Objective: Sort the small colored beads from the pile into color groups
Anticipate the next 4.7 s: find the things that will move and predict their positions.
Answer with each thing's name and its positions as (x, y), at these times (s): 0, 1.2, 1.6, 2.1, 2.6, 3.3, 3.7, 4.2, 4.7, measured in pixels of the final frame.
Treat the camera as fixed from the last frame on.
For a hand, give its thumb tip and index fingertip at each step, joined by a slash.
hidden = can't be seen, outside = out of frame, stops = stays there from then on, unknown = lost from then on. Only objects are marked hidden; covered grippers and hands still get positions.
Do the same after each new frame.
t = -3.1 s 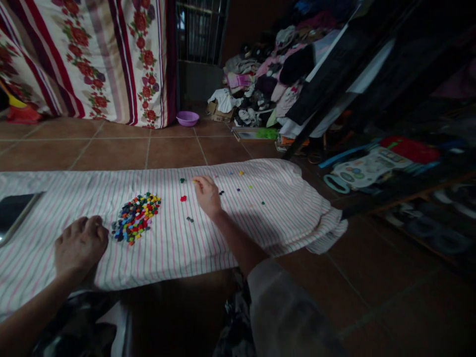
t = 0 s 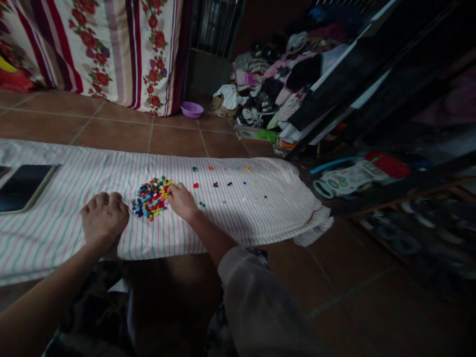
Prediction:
pink bead: hidden hidden hidden hidden hidden hidden (160, 198) (207, 173) (228, 170)
right hand: (170, 196)/(166, 194) (160, 203)/(151, 201) (157, 204)/(151, 202) (154, 204)/(152, 204) (156, 201)/(149, 198) (154, 199)/(151, 200) (161, 199)/(158, 198) (206, 175)/(204, 172) (230, 171)/(226, 169)

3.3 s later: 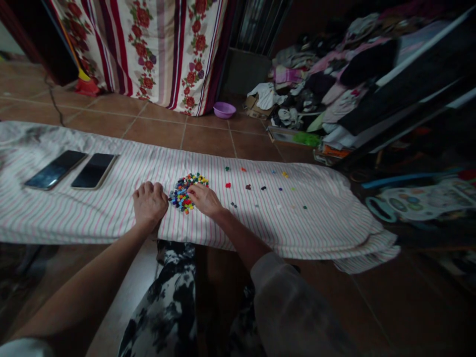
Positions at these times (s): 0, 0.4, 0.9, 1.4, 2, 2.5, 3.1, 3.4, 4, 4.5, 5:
pink bead: hidden (194, 193) (241, 174) (261, 173) stops
right hand: (188, 194)/(186, 195) (195, 194)/(192, 193) (240, 176)/(238, 173) (263, 175)/(259, 172) (261, 176)/(257, 173) (240, 176)/(233, 175) (194, 198)/(187, 199) (189, 197)/(182, 196) (186, 198)/(183, 198) (193, 196)/(187, 195) (182, 201)/(176, 201)

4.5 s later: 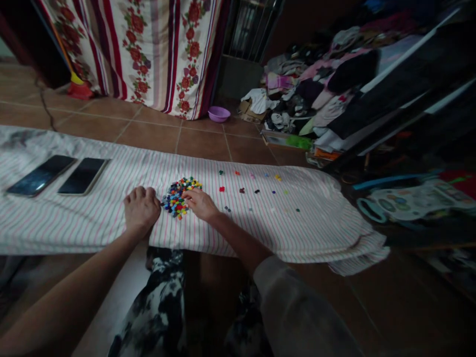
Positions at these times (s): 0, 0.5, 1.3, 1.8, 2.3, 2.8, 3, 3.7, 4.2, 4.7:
light blue bead: hidden hidden (187, 203) (248, 186) (271, 174) (268, 175) (266, 175) (263, 177) hidden hidden
right hand: (187, 201)/(181, 199) (176, 206)/(170, 206) (187, 206)/(186, 205) (248, 188)/(246, 187) (273, 175)/(269, 173) (264, 177)/(260, 176) (264, 178)/(259, 176) (263, 178)/(260, 175) (253, 176)/(250, 174) (250, 175)/(247, 174)

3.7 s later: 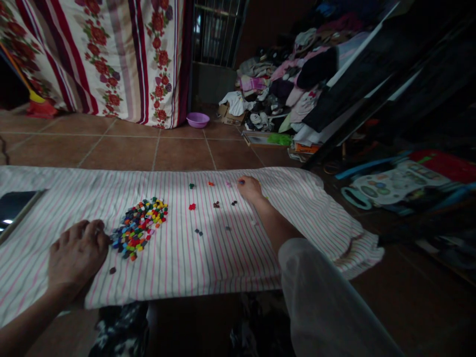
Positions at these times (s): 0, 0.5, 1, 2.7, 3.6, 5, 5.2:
brown bead: (112, 271) (112, 271) (112, 271) (112, 271) (118, 265) (216, 204) (214, 204)
left hand: (103, 229)/(100, 225) (101, 231)/(100, 225) (101, 231)/(101, 225) (90, 283)/(91, 259) (93, 256)/(94, 249) (99, 252)/(96, 248) (100, 251)/(96, 248)
right hand: (241, 184)/(238, 181) (229, 184)/(226, 181) (225, 183)/(223, 181) unknown

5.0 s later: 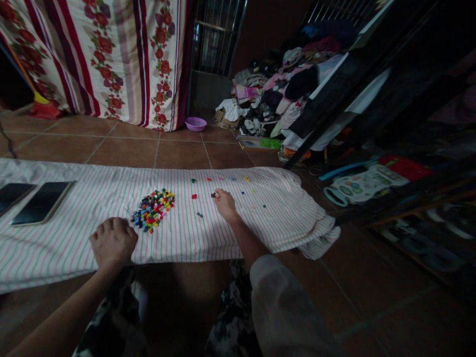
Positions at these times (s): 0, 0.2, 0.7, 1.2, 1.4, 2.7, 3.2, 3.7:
black bead: hidden hidden hidden hidden hidden (140, 221) (211, 200) (228, 195)
right hand: (217, 199)/(213, 193) (216, 199)/(212, 193) (217, 203)/(211, 196) (176, 231)/(165, 228) (164, 229)/(156, 226) (141, 221)/(140, 219) (211, 204)/(207, 199) (232, 198)/(228, 193)

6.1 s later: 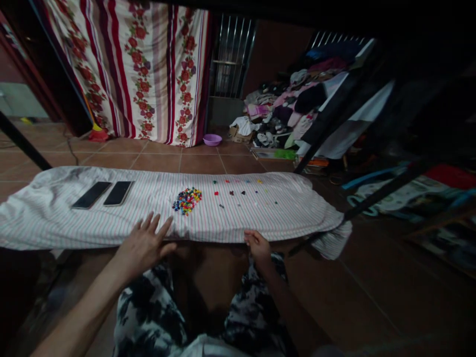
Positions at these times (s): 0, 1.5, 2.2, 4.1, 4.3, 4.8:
dark bead: hidden hidden (189, 191) hidden (244, 193) (244, 193)
left hand: (161, 220)/(157, 213) (163, 206)/(160, 199) stops
right hand: (247, 232)/(244, 233) (187, 197)/(183, 198) (189, 193)/(188, 192) (241, 198)/(235, 193) (223, 202)/(217, 200) (194, 210)/(189, 210)

